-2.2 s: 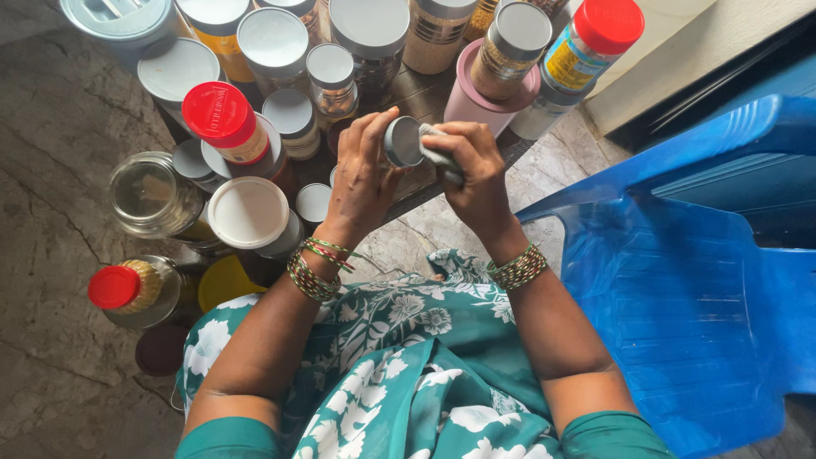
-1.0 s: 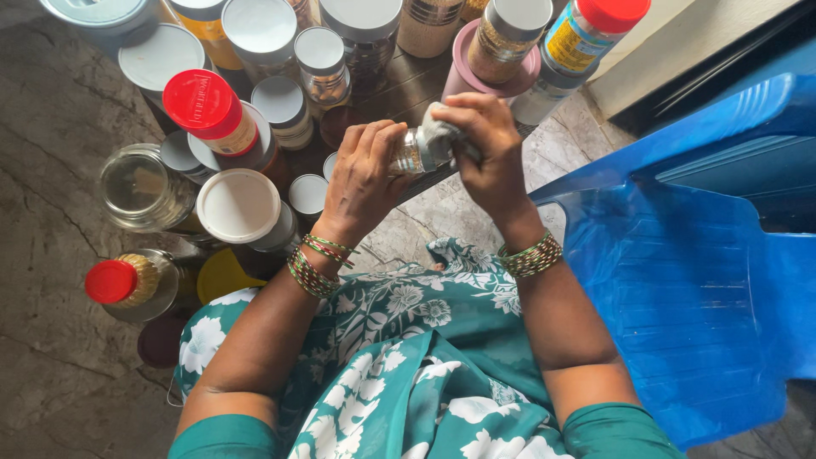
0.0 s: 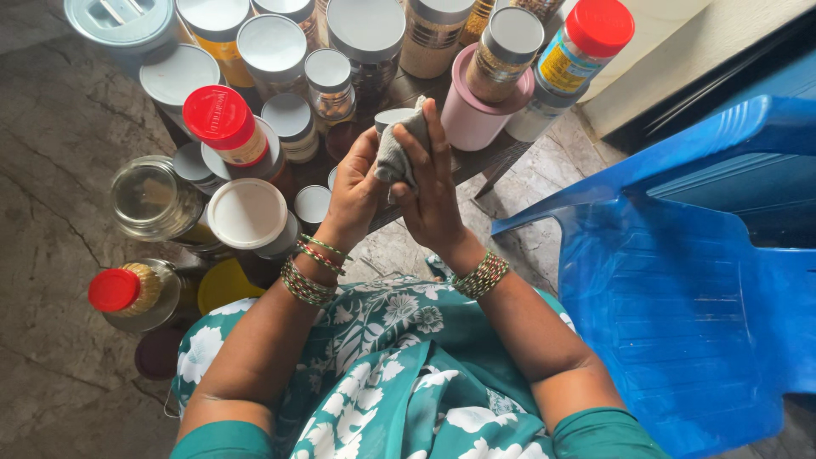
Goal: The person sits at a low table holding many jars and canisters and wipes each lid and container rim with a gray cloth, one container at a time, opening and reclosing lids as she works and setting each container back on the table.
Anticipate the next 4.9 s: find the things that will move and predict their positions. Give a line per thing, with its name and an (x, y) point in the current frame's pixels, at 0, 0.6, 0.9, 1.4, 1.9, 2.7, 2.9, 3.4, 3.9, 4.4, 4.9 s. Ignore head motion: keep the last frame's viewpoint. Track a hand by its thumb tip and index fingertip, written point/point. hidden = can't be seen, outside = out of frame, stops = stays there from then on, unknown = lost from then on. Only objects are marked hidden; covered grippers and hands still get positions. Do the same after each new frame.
small gray-lidded spice jar: (391, 138) (393, 156) (392, 154) (389, 159) (403, 159) (408, 155) (403, 142) (403, 120) (382, 108) (385, 108) (386, 116)
gray cloth: (399, 150) (412, 143) (417, 138) (389, 142) (426, 136) (428, 132) (422, 138) (426, 102) (401, 102) (410, 98) (409, 87)
left hand: (389, 160)/(395, 126) (384, 152)/(403, 138) (357, 138)/(397, 131) (358, 149)/(391, 138) (391, 147)/(407, 133) (405, 171)/(397, 119) (403, 154)/(390, 123) (390, 133)/(379, 94) (371, 116)/(366, 82) (381, 129)/(369, 88) (402, 145)/(376, 86)
right hand: (394, 183)/(398, 125) (412, 162)/(423, 113) (416, 151)/(412, 116) (381, 183)/(376, 143) (433, 141)/(431, 109) (434, 141)/(417, 112) (421, 149)/(419, 111) (427, 116)/(420, 81) (408, 108)/(395, 71) (412, 103)/(400, 76) (432, 91)/(398, 90)

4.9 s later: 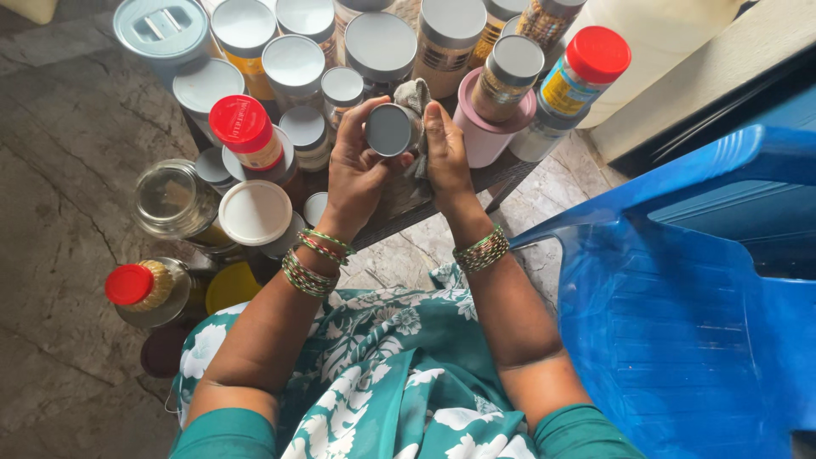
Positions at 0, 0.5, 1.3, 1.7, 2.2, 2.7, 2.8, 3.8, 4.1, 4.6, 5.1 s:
small gray-lidded spice jar: (391, 130) (422, 30) (466, 7) (466, 7) (466, 7) (466, 7) (466, 7) hidden hidden hidden hidden
gray cloth: (414, 105) (441, 111) (435, 94) (425, 101) (457, 109) (505, 141) (491, 160) (512, 172) (459, 185) (502, 173) (495, 170)
large gray-lidded jar with dark red contents: (380, 54) (380, 54) (380, 54) (397, 49) (471, 47) (492, 216) (495, 224) (489, 257) (496, 252) (491, 239) (489, 247)
left hand: (404, 158)/(383, 102) (441, 57)/outside (438, 3)/outside (401, 93)/(366, 4) (434, 65)/outside (446, 203)/(419, 100) (450, 205)/(420, 104) (455, 218)/(438, 131) (460, 217)/(442, 130) (450, 214)/(428, 119) (450, 218)/(435, 126)
right hand: (435, 109)/(405, 107) (439, 88)/(429, 88) (428, 94)/(446, 54) (420, 112)/(432, 67) (472, 119)/(461, 83) (510, 150)/(514, 118) (491, 172)/(495, 136) (512, 194)/(520, 159) (464, 213)/(447, 181) (514, 208)/(502, 173) (512, 189)/(499, 160)

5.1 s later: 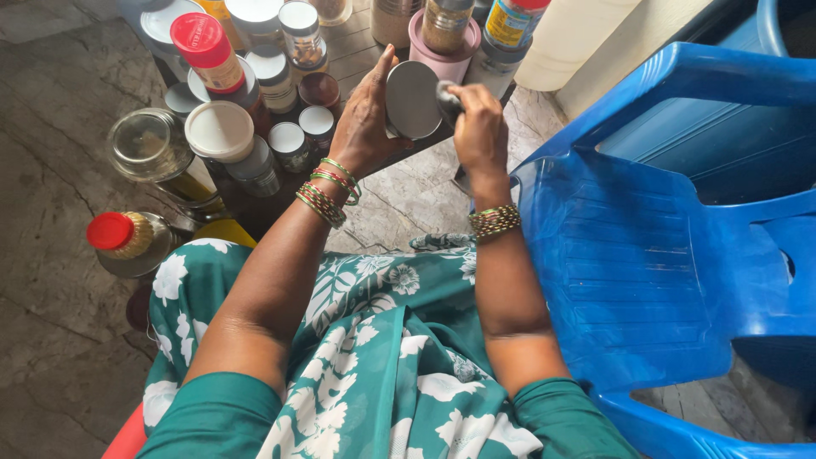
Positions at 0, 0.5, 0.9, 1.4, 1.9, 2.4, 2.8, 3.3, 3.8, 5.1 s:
gray cloth: (447, 98) (413, 96) (411, 114) (429, 89) (410, 105) (422, 110) (429, 110) (423, 101) (420, 87) (429, 97)
large gray-lidded jar with dark red contents: (412, 102) (407, 102) (389, 98) (399, 127) (393, 140) (375, 115) (379, 107) (395, 92) (402, 123) (398, 117)
left hand: (410, 147)/(385, 46) (411, 146)/(379, 47) (406, 127)/(354, 48) (391, 119)/(362, 73) (384, 130)/(358, 82) (353, 100)/(324, 67) (336, 94)/(308, 45) (390, 111)/(372, 84) (411, 143)/(386, 93) (407, 122)/(381, 88)
right hand: (464, 116)/(450, 88) (430, 119)/(409, 86) (430, 134)/(419, 100) (430, 116)/(432, 82) (417, 134)/(413, 106) (436, 129)/(433, 89) (444, 104)/(423, 81) (441, 111)/(440, 83) (415, 118)/(408, 86) (436, 119)/(440, 80)

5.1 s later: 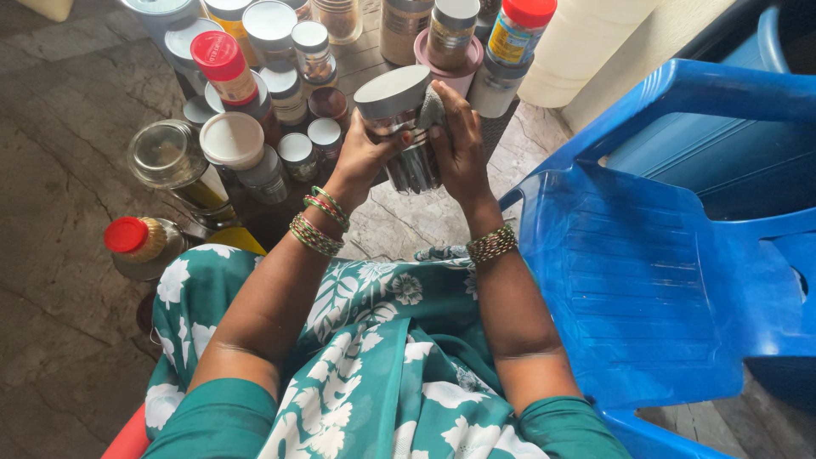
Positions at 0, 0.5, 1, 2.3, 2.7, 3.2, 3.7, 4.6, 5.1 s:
gray cloth: (431, 110) (419, 116) (439, 102) (438, 160) (458, 122) (420, 100) (399, 91) (382, 69) (380, 58)
large gray-lidded jar with dark red contents: (400, 128) (400, 138) (404, 127) (376, 85) (376, 80) (380, 37) (390, 35) stops
large clear gray-lidded jar, nearly empty: (338, 19) (338, 19) (338, 19) (338, 19) (338, 19) (338, 19) (338, 19) outside outside
left hand: (410, 133)/(386, 101) (415, 146)/(392, 111) (389, 120)/(382, 104) (407, 132)/(366, 81) (405, 119)/(337, 64) (412, 59)/(333, 20) (401, 46)/(349, 20) outside outside
right hand: (437, 130)/(442, 93) (425, 135)/(415, 107) (436, 120)/(446, 82) (446, 126)/(419, 139) (464, 107)/(457, 103) (417, 116)/(436, 62) (403, 116)/(409, 56) (378, 67)/(376, 37) (383, 57)/(382, 29)

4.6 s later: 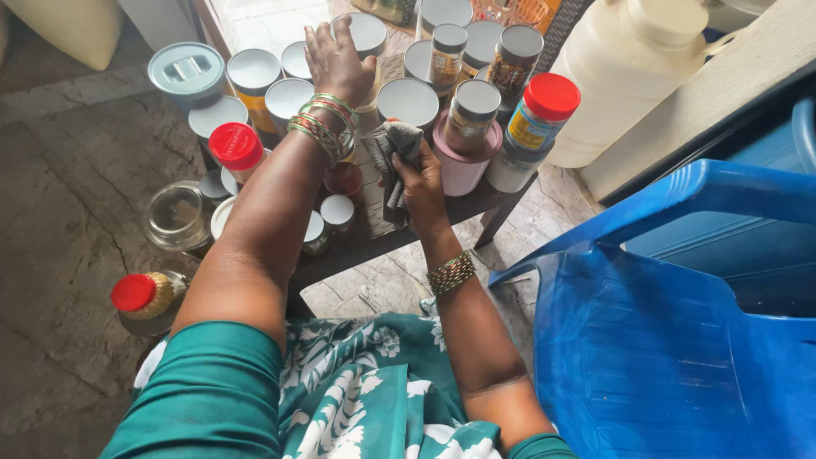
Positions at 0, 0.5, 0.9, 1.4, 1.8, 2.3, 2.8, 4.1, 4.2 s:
gray cloth: (396, 156) (395, 144) (394, 143) (437, 155) (455, 228) (426, 242) (412, 241) (434, 210) (445, 213)
large clear gray-lidded jar, nearly empty: (358, 54) (360, 57) (354, 28) (370, 37) (399, 183) (402, 191) (407, 192) (415, 192) (423, 194)
left hand: (375, 57)/(343, 9) (390, 70)/outside (378, 49)/outside (364, 44)/outside (410, 218)/(399, 130) (415, 232)/(395, 149) (418, 221)/(429, 149) (424, 237)/(374, 166) (428, 238)/(381, 165)
right hand: (392, 154)/(391, 125) (398, 143)/(399, 116) (397, 145)/(398, 117) (468, 139)/(440, 130) (442, 214)/(475, 158) (411, 238)/(448, 173) (384, 234)/(441, 178) (392, 229)/(425, 149) (405, 233)/(433, 156)

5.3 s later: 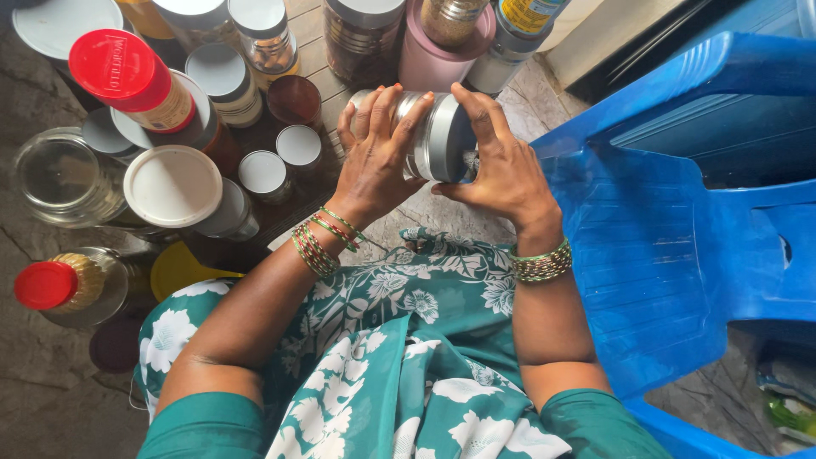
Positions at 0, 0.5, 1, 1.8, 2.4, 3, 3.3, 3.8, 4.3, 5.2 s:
gray cloth: (469, 163) (467, 174) (467, 159) (462, 154) (450, 148) (466, 152) (450, 143) (453, 141) (454, 141) (448, 137)
large clear gray-lidded jar, nearly empty: (408, 133) (402, 124) (404, 125) (401, 121) stops
left hand: (424, 185)/(428, 97) (413, 175)/(415, 88) (420, 167)/(423, 92) (411, 169)/(416, 86) (408, 170)/(408, 78) stops
right hand: (436, 198)/(456, 86) (427, 182)/(464, 76) (423, 173)/(462, 90) (422, 178)/(456, 71) (419, 176)/(458, 70) (432, 176)/(471, 67) (417, 166)/(448, 71) (418, 165)/(451, 72) (421, 163)/(453, 74) (411, 160)/(453, 71)

